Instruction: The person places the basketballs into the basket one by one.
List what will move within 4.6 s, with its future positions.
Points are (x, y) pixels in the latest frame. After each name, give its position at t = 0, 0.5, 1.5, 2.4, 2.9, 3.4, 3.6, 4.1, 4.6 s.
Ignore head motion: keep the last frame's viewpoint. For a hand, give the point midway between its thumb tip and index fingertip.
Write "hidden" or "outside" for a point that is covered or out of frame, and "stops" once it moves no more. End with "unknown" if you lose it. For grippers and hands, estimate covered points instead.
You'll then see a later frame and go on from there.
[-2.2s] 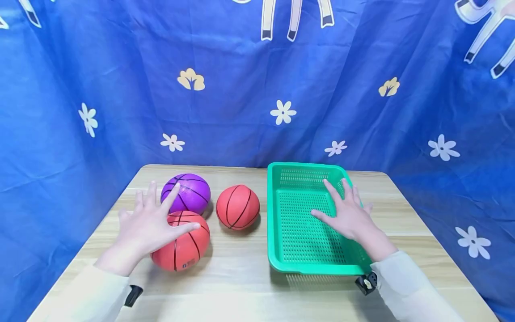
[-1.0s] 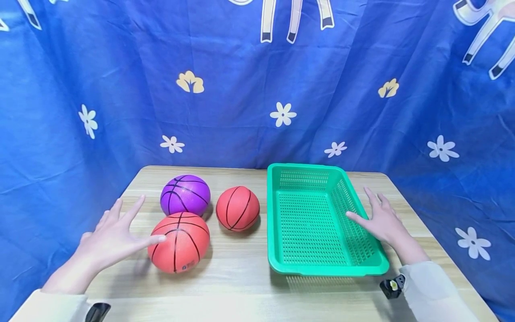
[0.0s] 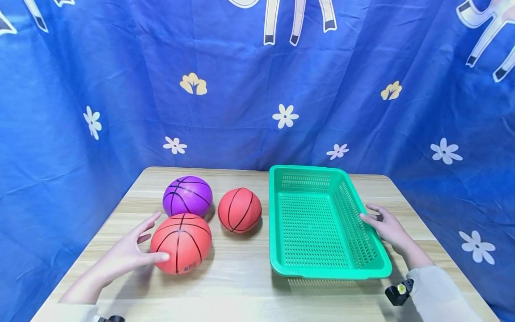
red basketball: (181, 243) (182, 243) (180, 247) (195, 216) (225, 191) (259, 180) (272, 179) (299, 176) (316, 171)
left hand: (148, 234) (152, 235) (150, 238) (164, 210) (196, 184) (234, 172) (249, 170) (279, 165) (296, 160)

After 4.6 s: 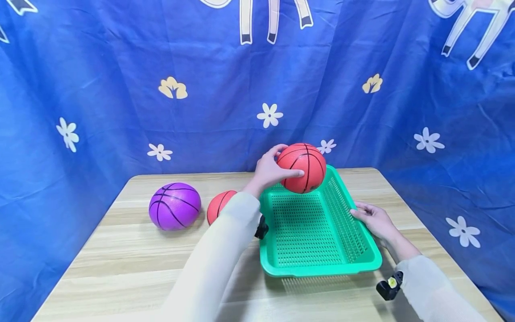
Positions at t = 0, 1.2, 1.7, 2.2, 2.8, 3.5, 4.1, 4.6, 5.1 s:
red basketball: (302, 168) (306, 190) (305, 195) stops
left hand: (282, 159) (291, 181) (291, 185) (287, 178) (280, 162) (243, 157) (198, 156) (164, 171) (154, 189)

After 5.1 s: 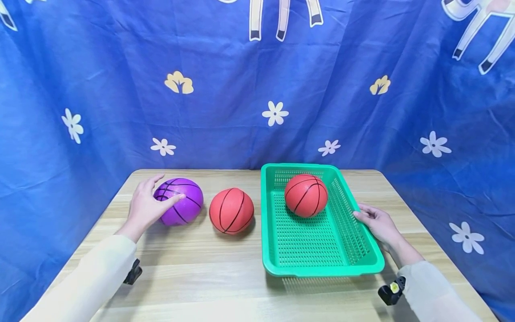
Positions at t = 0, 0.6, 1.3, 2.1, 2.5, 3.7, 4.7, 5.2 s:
purple basketball: (178, 201) (177, 201) (172, 196) (178, 175) (206, 175) (290, 187) (329, 221) (333, 238)
left hand: (157, 185) (156, 197) (151, 190) (155, 167) (183, 166) (272, 177) (314, 213) (320, 230)

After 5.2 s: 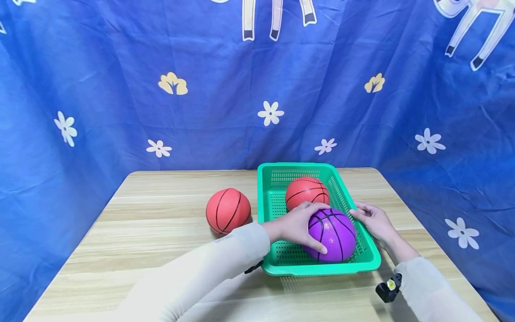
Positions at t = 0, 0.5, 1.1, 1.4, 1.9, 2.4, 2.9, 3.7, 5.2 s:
red basketball: (229, 211) (229, 211) (229, 211) (229, 211) (229, 211) (229, 211) (229, 211) (227, 211) (228, 190)
left hand: (316, 229) (317, 234) (314, 230) (307, 220) (281, 195) (244, 181) (220, 186) (209, 209) (210, 184)

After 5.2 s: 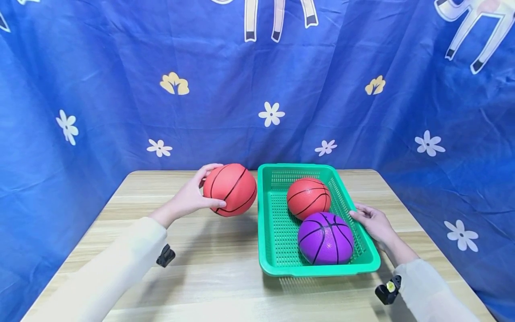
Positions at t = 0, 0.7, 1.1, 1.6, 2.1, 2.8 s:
red basketball: (229, 190) (269, 194) (283, 202) (287, 204) stops
left hand: (210, 184) (251, 186) (268, 193) (275, 196) (279, 196) (270, 202)

